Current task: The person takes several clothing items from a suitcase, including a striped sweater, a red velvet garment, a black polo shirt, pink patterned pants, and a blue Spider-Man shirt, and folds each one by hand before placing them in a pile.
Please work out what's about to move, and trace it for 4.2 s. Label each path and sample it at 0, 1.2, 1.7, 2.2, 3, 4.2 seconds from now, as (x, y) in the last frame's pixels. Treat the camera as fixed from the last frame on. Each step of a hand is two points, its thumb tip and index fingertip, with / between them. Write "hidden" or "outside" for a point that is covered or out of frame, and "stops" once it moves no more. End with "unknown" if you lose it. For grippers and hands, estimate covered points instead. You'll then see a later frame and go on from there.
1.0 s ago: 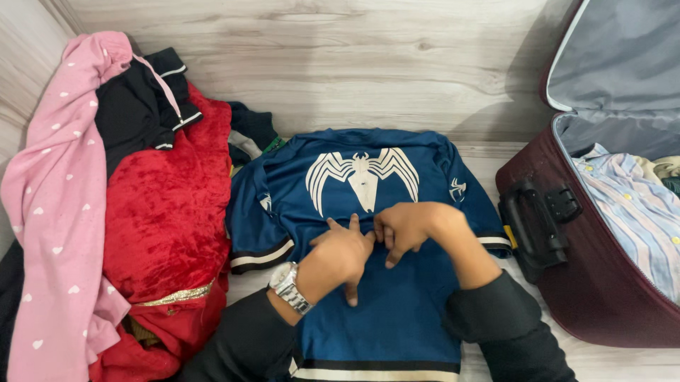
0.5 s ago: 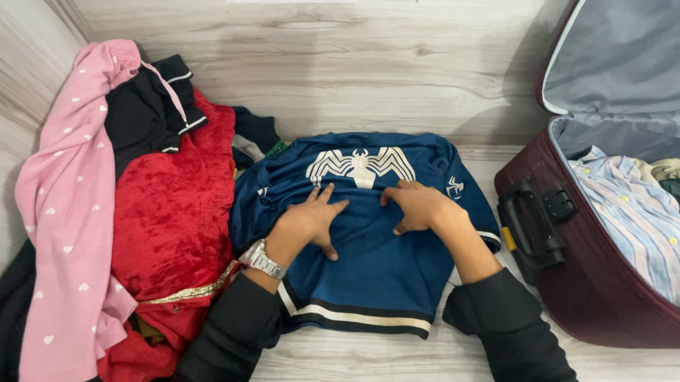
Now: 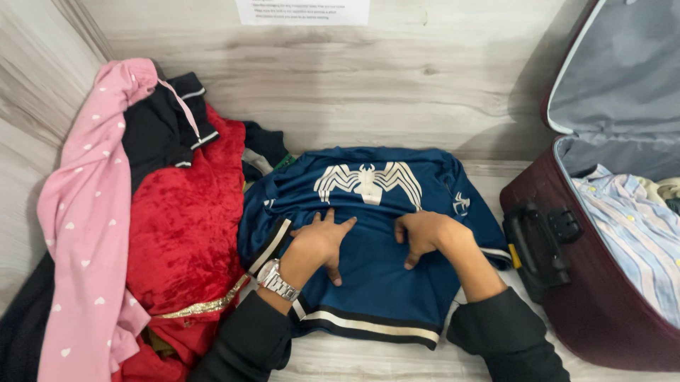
blue Spider-Man shirt: (370, 233) (376, 240) (371, 242) (372, 256) (368, 270) (359, 288)
left hand: (335, 286)/(355, 217) (333, 310)/(363, 239) (326, 268)/(332, 220) (331, 220)/(319, 194) (363, 185)/(353, 168) (341, 198)/(313, 180)
right hand: (411, 269)/(402, 240) (417, 296)/(398, 254) (418, 265)/(412, 238) (429, 200)/(435, 180) (384, 189)/(374, 185) (371, 324)/(380, 258)

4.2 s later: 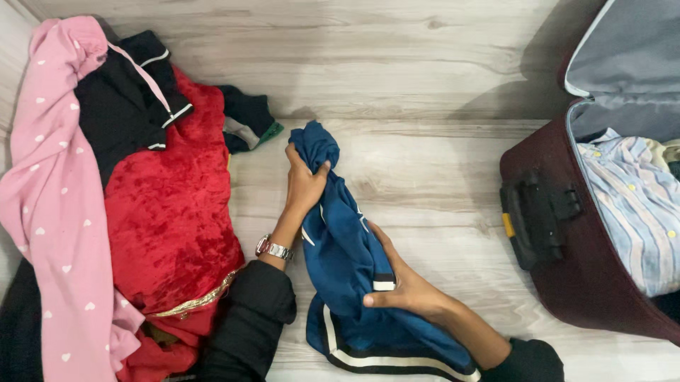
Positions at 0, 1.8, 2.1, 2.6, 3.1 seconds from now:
blue Spider-Man shirt: (348, 260) outside outside (13, 155) (21, 165)
left hand: (327, 160)/(295, 140) (123, 58)/(94, 5) (129, 73)/(97, 21) (140, 78)/(119, 33) (214, 116)/(208, 74)
right hand: (363, 300)/(370, 226) (99, 323)/(101, 270) (141, 161)/(176, 105) (130, 169)/(163, 124) (259, 174)/(280, 98)

